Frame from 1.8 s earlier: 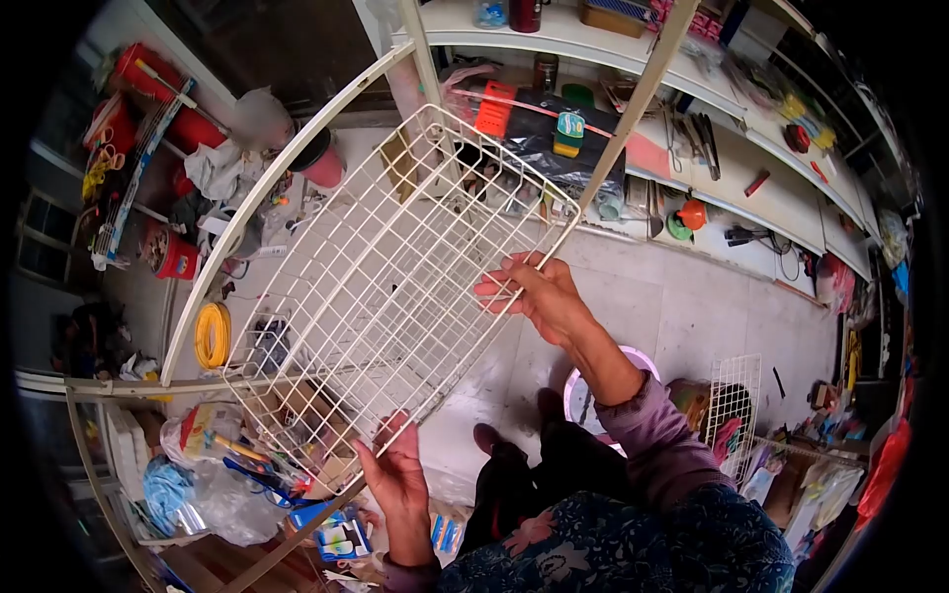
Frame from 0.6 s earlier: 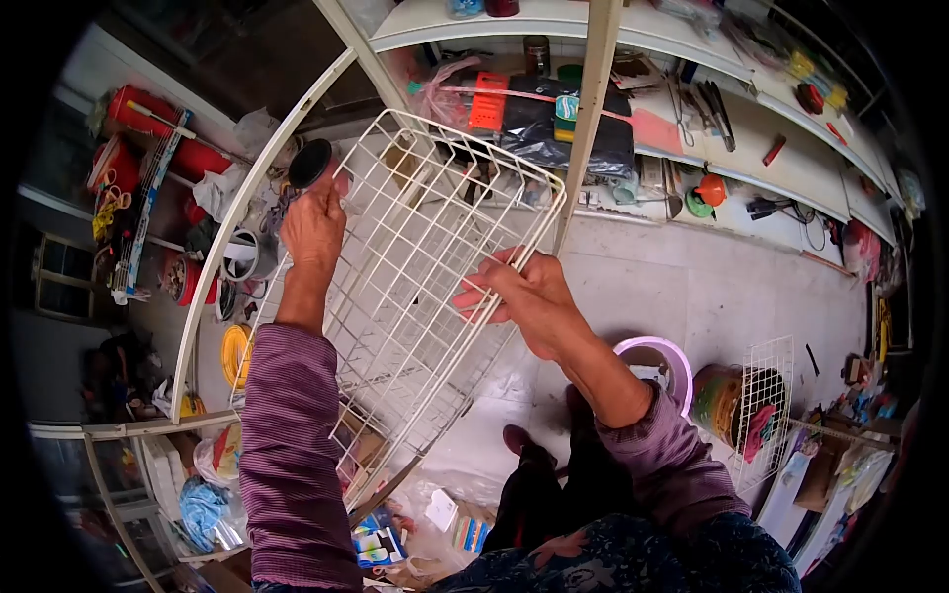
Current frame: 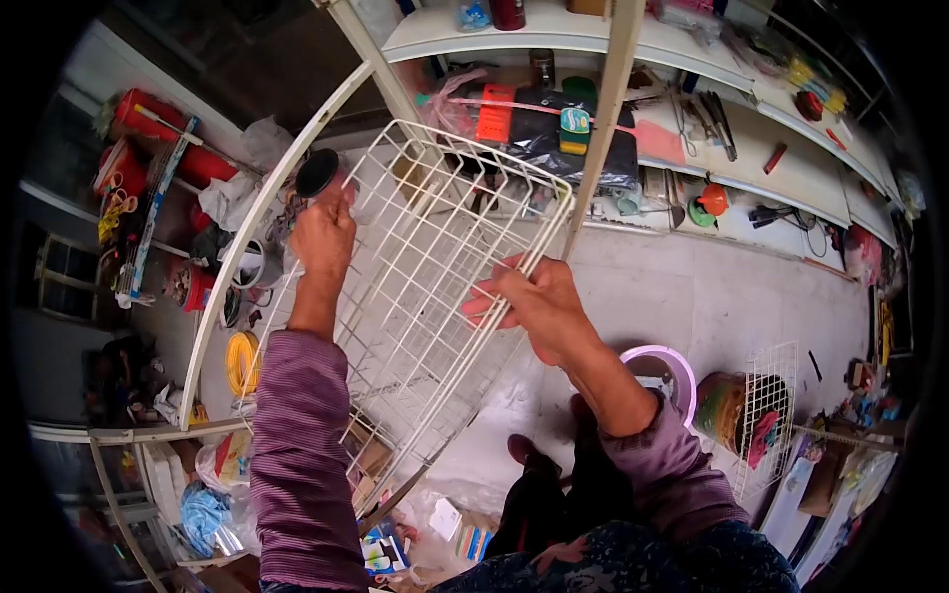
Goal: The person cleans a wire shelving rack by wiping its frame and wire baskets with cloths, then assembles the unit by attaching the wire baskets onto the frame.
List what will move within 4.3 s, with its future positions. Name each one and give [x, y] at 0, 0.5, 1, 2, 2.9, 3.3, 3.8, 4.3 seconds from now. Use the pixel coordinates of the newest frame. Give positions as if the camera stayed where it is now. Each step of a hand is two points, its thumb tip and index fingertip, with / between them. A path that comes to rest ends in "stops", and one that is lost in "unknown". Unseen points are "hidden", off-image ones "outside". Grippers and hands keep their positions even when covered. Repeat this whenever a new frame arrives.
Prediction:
left hand: [341, 196]/[337, 195] [342, 197]/[340, 190] [342, 198]/[339, 195] [347, 204]/[347, 189] [379, 169]/[375, 190] [365, 172]/[363, 197] [390, 401]/[349, 370] [398, 510]/[384, 494]
right hand: [496, 272]/[493, 280] [495, 284]/[497, 283] [505, 286]/[496, 275] [505, 179]/[479, 148] [605, 244]/[609, 203] [582, 257]/[580, 219] [527, 330]/[513, 290] [488, 367]/[470, 333]

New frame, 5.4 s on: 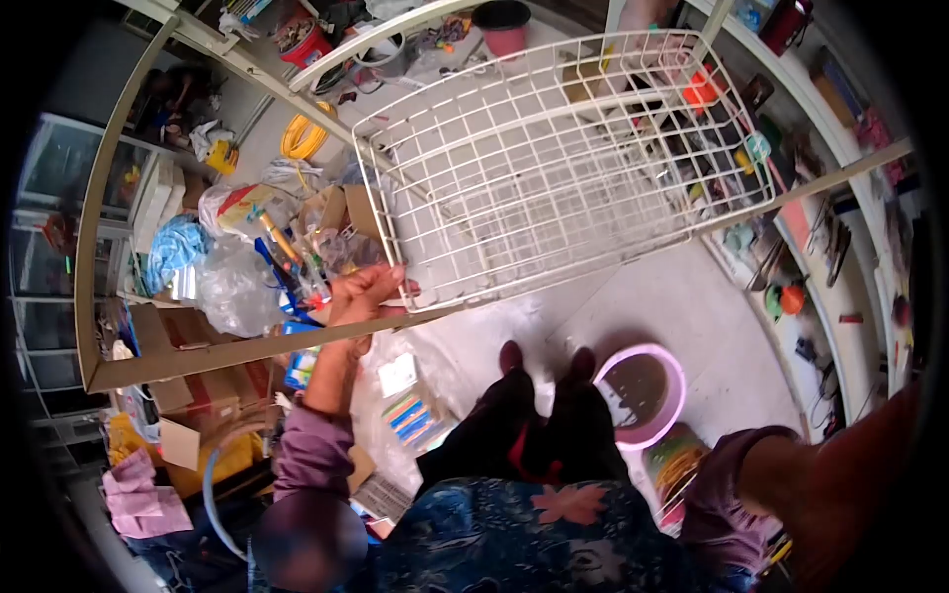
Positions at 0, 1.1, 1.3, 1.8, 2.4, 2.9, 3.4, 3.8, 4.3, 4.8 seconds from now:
large white wire basket: [560, 166] [543, 197] [544, 201] [550, 211] [553, 181] [555, 178] [556, 181] [556, 182] [560, 181] [568, 180]
left hand: [398, 267]/[404, 269] [389, 316]/[405, 303] [376, 320]/[407, 304] [406, 335]/[410, 313] [394, 333]/[399, 295] [366, 210]/[395, 211] [389, 221]/[401, 209] [387, 222]/[399, 210] [385, 223]/[396, 211] [374, 216]/[391, 205]
right hand: [724, 432]/[753, 362] [535, 284]/[532, 279] [535, 282]/[535, 277] [526, 293]/[535, 282] [553, 279]/[562, 259] [706, 237]/[698, 227] [676, 220]/[679, 210] [681, 219]/[678, 212] [683, 217]/[680, 211] [699, 206]/[693, 203]

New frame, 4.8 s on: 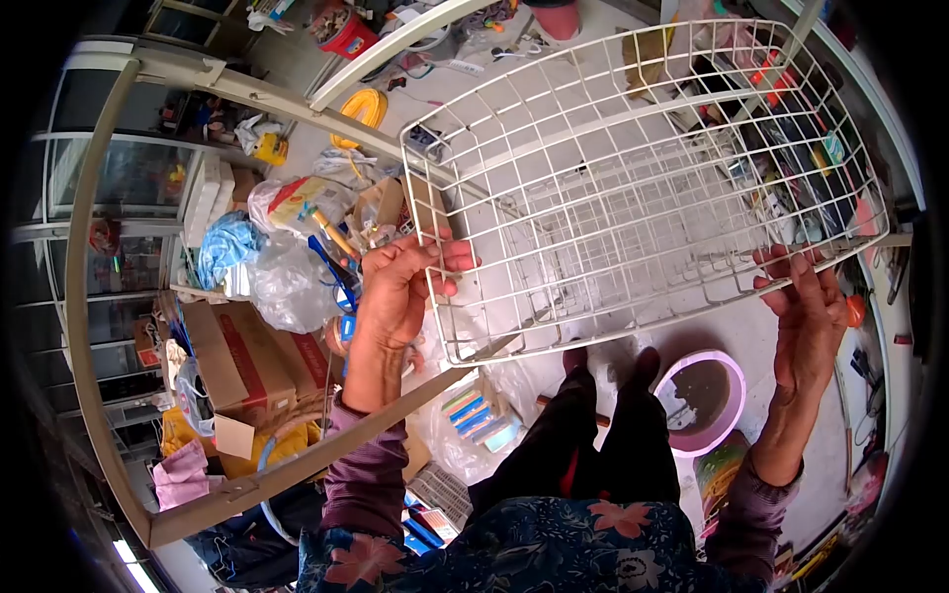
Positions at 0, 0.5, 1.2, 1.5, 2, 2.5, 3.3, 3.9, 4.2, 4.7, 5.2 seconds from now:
large white wire basket: [647, 185] [640, 187] [635, 188] [635, 184] [626, 202] [611, 209] [622, 193] [636, 190] [635, 193] [631, 191] [623, 186]
left hand: [432, 251]/[452, 232] [449, 257]/[461, 240] [446, 267]/[457, 247] [447, 250]/[454, 249] [403, 190]/[462, 204] [390, 161]/[450, 180] [405, 157]/[449, 178] [435, 198]/[449, 191] [462, 229]/[461, 201] [449, 226]/[451, 198] [453, 238]/[452, 198]
right hand: [802, 259]/[794, 250] [780, 270]/[779, 251] [794, 287]/[783, 269] [794, 542]/[788, 475] [786, 451]/[739, 378] [692, 301]/[660, 255] [666, 308]/[668, 246] [668, 311]/[670, 251] [671, 315]/[674, 253] [673, 317]/[677, 252] [689, 296]/[656, 243]

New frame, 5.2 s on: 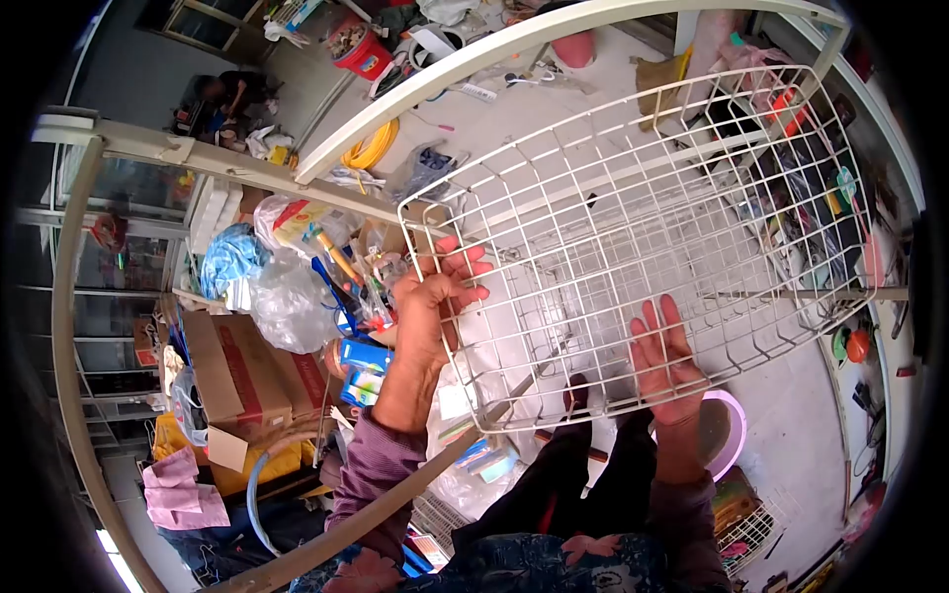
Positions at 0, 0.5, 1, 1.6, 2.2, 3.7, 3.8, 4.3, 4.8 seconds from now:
large white wire basket: [638, 240] [634, 243] [629, 254] [626, 251] [627, 274] [621, 292] [624, 293] [626, 267] [618, 277]
left hand: [457, 288]/[458, 244] [459, 289]/[460, 244] [458, 287]/[459, 245] [411, 285]/[432, 264] [478, 432]/[467, 402] [481, 426]/[462, 407] stops
right hand: [697, 356]/[667, 298] [631, 193]/[571, 169] [598, 175]/[534, 152] [619, 287]/[583, 273] [526, 440]/[513, 432] [505, 441]/[510, 435] [502, 442]/[513, 437] [498, 437]/[518, 431] [492, 446]/[501, 444]

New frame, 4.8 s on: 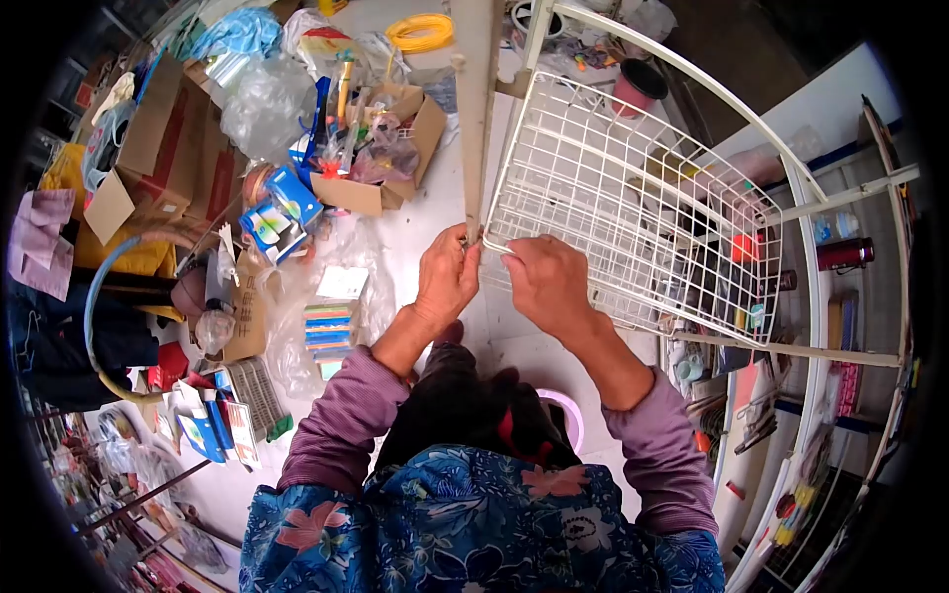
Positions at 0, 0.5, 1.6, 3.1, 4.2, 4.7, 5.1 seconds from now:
large white wire basket: [632, 211] [629, 212] [602, 239] [621, 162] stops
left hand: [474, 250]/[473, 235] [475, 250]/[475, 235] [463, 260]/[468, 232] [492, 227]/[473, 187] [471, 69]/[465, 88] [471, 177]/[465, 144] [592, 454]/[604, 445]
right hand: [510, 256]/[519, 258] [515, 264]/[514, 261] [511, 269]/[511, 246] [731, 348]/[724, 345] [730, 329]/[737, 334] [663, 379]/[713, 376] [556, 408]/[587, 389]

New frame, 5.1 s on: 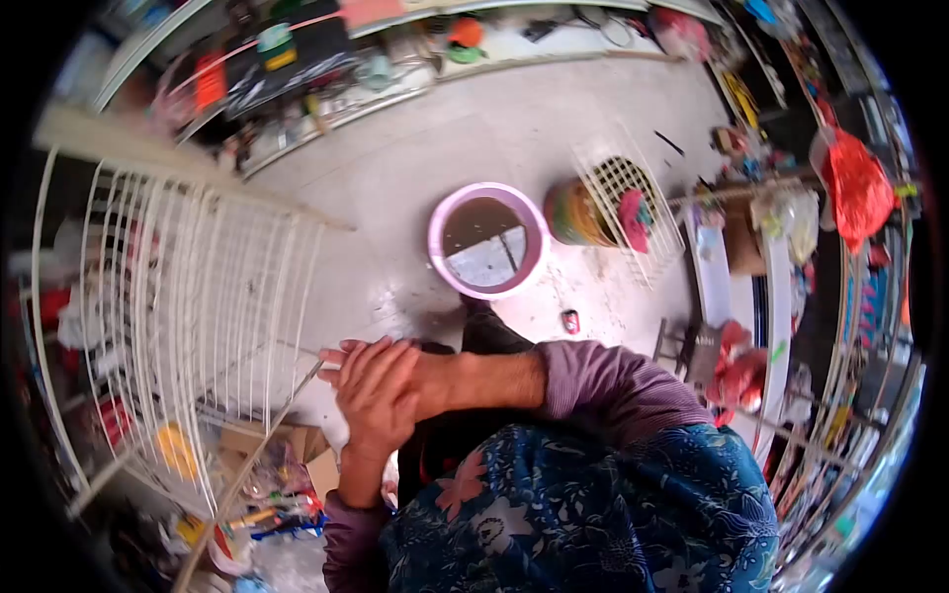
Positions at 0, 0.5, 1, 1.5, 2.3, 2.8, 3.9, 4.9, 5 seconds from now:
shallow white wire basket: [630, 208] [630, 208] [630, 208] [630, 208] [630, 208] [623, 190] [439, 230] [413, 306] [415, 299]
pink and teal cloths: [635, 218] [635, 218] [633, 214] [642, 206] [496, 274] [474, 320] [367, 416] [365, 465] [365, 461]
left hand: [400, 392]/[395, 352] [445, 387]/[435, 377] [449, 391]/[440, 385] [468, 357]/[458, 348] [496, 283]/[501, 276] [480, 328]/[479, 320] [370, 409]/[368, 394] [391, 452]/[363, 436] [393, 449]/[361, 436]
right hand: [383, 387]/[346, 366] [608, 241]/[612, 242] [627, 219]/[648, 220] [642, 213]/[648, 211] [628, 220]/[604, 235] [625, 227]/[624, 224] [533, 280]/[525, 287] [531, 312]/[531, 303] [533, 306]/[533, 276]

